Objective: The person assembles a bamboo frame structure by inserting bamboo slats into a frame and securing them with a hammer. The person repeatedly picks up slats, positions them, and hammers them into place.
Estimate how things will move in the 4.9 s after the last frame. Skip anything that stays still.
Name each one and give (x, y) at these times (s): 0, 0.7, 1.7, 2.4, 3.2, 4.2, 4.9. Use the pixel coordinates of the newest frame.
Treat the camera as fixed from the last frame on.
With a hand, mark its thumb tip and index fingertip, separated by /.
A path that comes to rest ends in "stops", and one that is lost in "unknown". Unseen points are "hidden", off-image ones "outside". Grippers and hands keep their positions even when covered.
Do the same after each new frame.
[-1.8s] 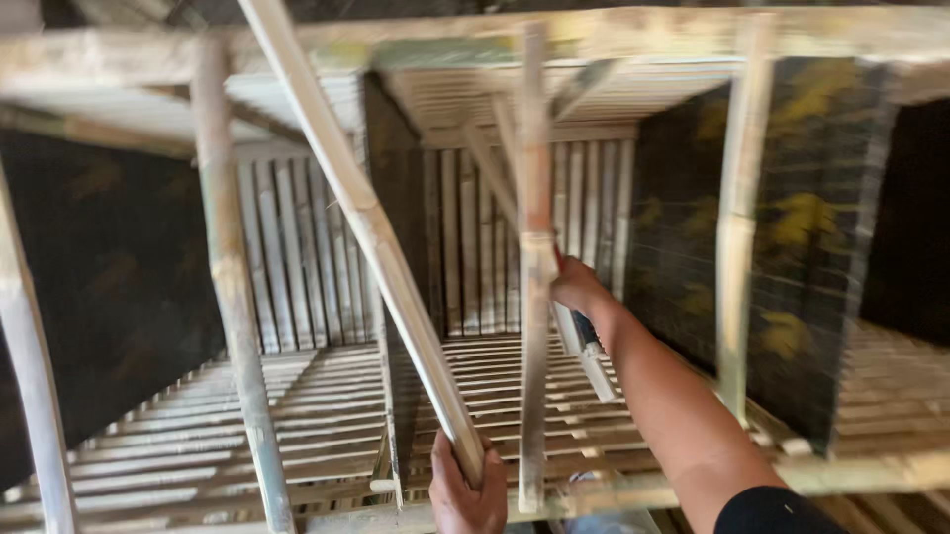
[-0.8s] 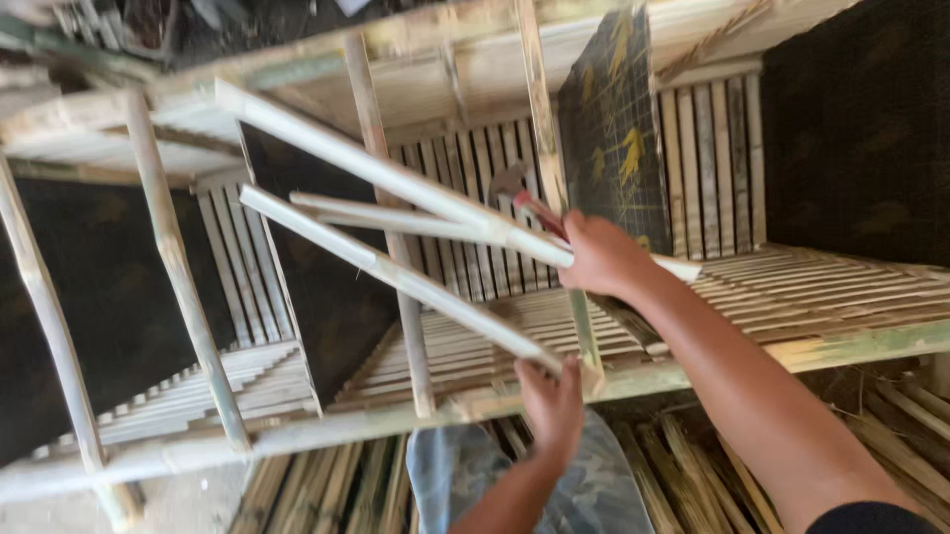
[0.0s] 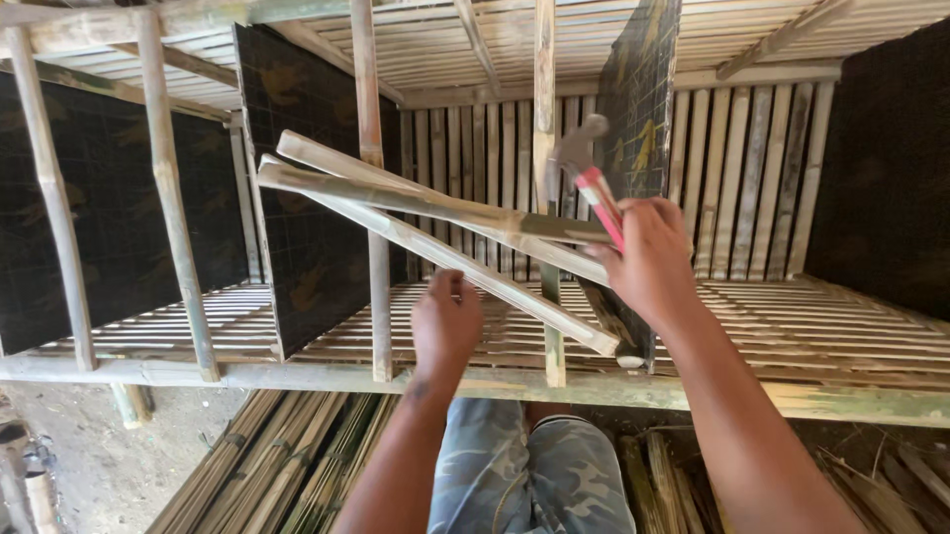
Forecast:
red-handled claw hammer: (603, 205) (599, 341) (841, 485) outside outside (745, 389) (708, 403)
bamboo slat: (438, 252) (416, 261) (822, 252) outside outside stops
bamboo slat: (482, 215) (755, 221) stops
bamboo slat: (475, 220) (843, 237) stops
left hand: (466, 282)/(460, 273) (485, 293)/(483, 279) (608, 379)/(629, 362) (907, 402)/(869, 367) (858, 413)/(863, 398) (628, 330)/(625, 325) (630, 358)/(633, 357)
right hand: (585, 245)/(619, 218) (583, 357)/(605, 348) (772, 463)/(807, 475) outside (943, 408)/outside (751, 409)/(761, 401) (718, 416)/(706, 396)

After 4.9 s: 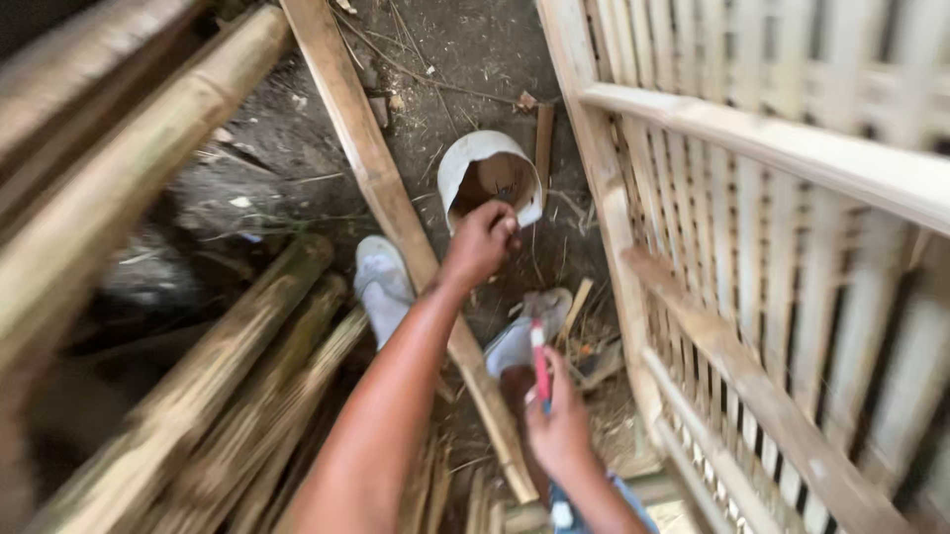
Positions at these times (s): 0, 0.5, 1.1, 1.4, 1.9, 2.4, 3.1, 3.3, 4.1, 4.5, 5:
red-handled claw hammer: (540, 371) outside outside outside outside outside outside outside outside outside outside
left hand: (509, 224)/(511, 228) outside outside outside outside outside outside outside outside outside outside
right hand: (533, 394)/(546, 362) outside outside outside outside outside outside outside outside outside outside

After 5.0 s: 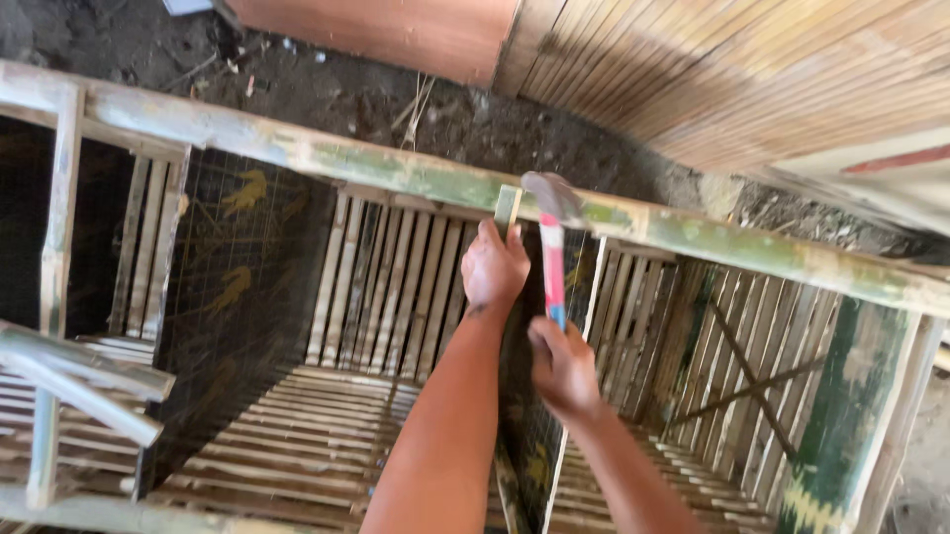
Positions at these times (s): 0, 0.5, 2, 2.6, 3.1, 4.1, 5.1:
red-handled claw hammer: (554, 274) (592, 334) (266, 379) (386, 364) (399, 370) (399, 316) (384, 262)
bamboo slat: (506, 212) (508, 213) (472, 343) stops
bamboo slat: (82, 360) (82, 360) (82, 360) (113, 353) (290, 310) (273, 316) (291, 268)
left hand: (518, 230)/(497, 230) (518, 233)/(499, 234) outside (146, 361)/(125, 327) (308, 327)/(286, 301) (327, 386)/(330, 372) (330, 170)/(326, 159)
right hand: (548, 336)/(536, 329) (549, 361)/(540, 360) (270, 454)/(276, 450) (356, 434)/(359, 435) (358, 432)/(364, 428) (378, 369)/(363, 375) (371, 314)/(386, 308)

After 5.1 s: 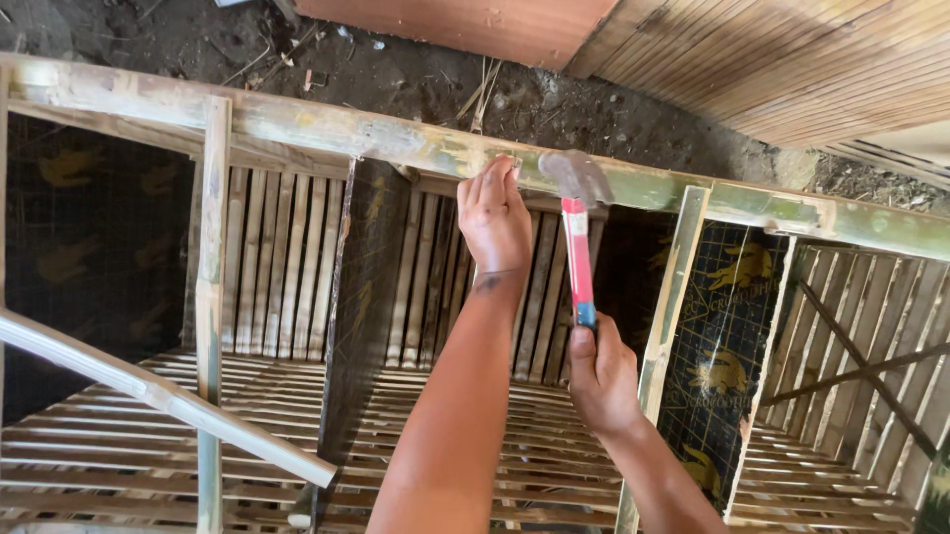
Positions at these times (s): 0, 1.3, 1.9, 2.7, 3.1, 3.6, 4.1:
red-handled claw hammer: (579, 270) (581, 262) (565, 255) (576, 260) (609, 345) (568, 234) (565, 242)
bamboo slat: (478, 282) (490, 316) (488, 328) (489, 329) (505, 321) (503, 324) (503, 189)
left hand: (509, 170)/(509, 158) (516, 208)/(485, 181) stops
right hand: (581, 329)/(578, 319) (592, 305)/(559, 323) (581, 296)/(549, 316) (583, 301)/(554, 322) (562, 319)/(566, 315) (578, 284)/(578, 289) (565, 305)/(567, 305)

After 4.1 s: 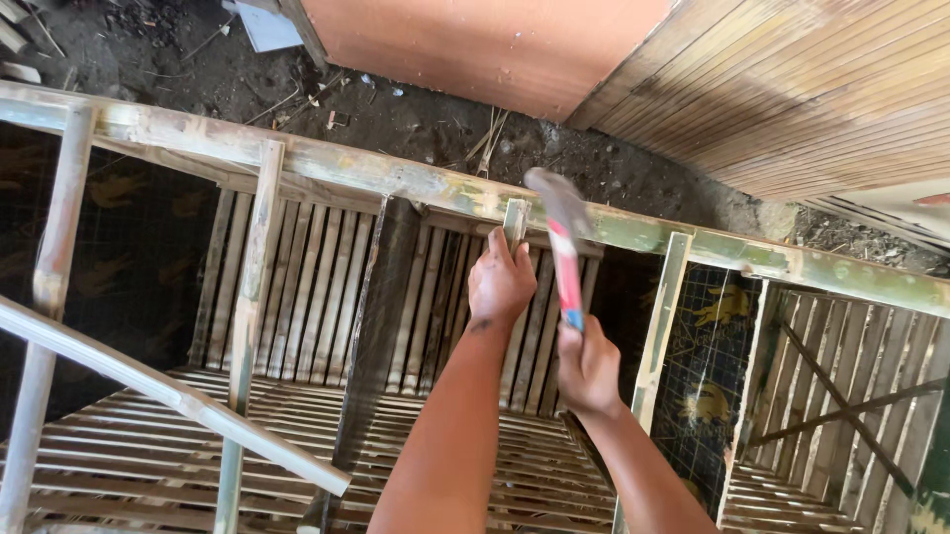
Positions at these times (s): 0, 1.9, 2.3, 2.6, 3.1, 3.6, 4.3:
red-handled claw hammer: (567, 274) hidden hidden (413, 510) outside outside outside
bamboo slat: (514, 225) hidden hidden (499, 371) stops
bamboo slat: (171, 393) (171, 393) (171, 393) (171, 393) (171, 393) (296, 325) outside
left hand: (524, 242)/(500, 224) (419, 433)/(421, 432) (408, 449)/(410, 449) outside (278, 499)/(273, 490) (357, 491)/(349, 485) outside

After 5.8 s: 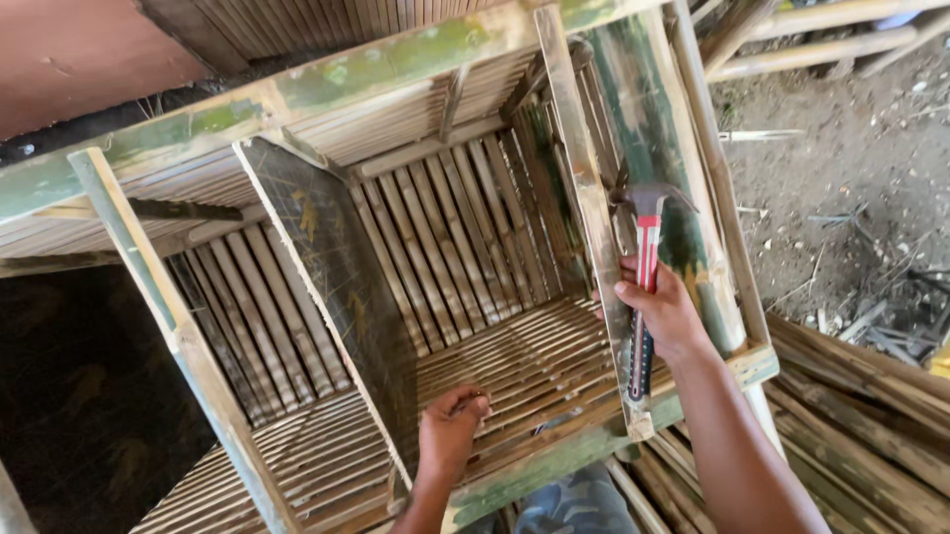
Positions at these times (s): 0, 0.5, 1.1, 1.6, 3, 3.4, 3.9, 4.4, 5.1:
red-handled claw hammer: (644, 282) (671, 258) (732, 115) (673, 31) (649, 106) (740, 53) (714, 105) (642, 28) (670, 47)
bamboo slat: (597, 223) (619, 206) (664, 219) (619, 93) (637, 188) (632, 165) (629, 162) (630, 167) (638, 235)
left hand: (482, 402)/(486, 396) (554, 241)/(546, 227) (573, 2)/outside (571, 1)/outside (588, 36)/(556, 39) (586, 44)/(566, 71) (583, 40)/(563, 67) (583, 35)/(562, 60) (581, 51)/(549, 75)
right hand: (618, 287)/(617, 262) (649, 268)/(637, 252) (730, 142)/(709, 124) (692, 59)/(669, 86) (621, 155)/(639, 152) (736, 79)/(703, 100) (674, 101)/(665, 112) (667, 66)/(659, 78) (690, 84)/(682, 104)

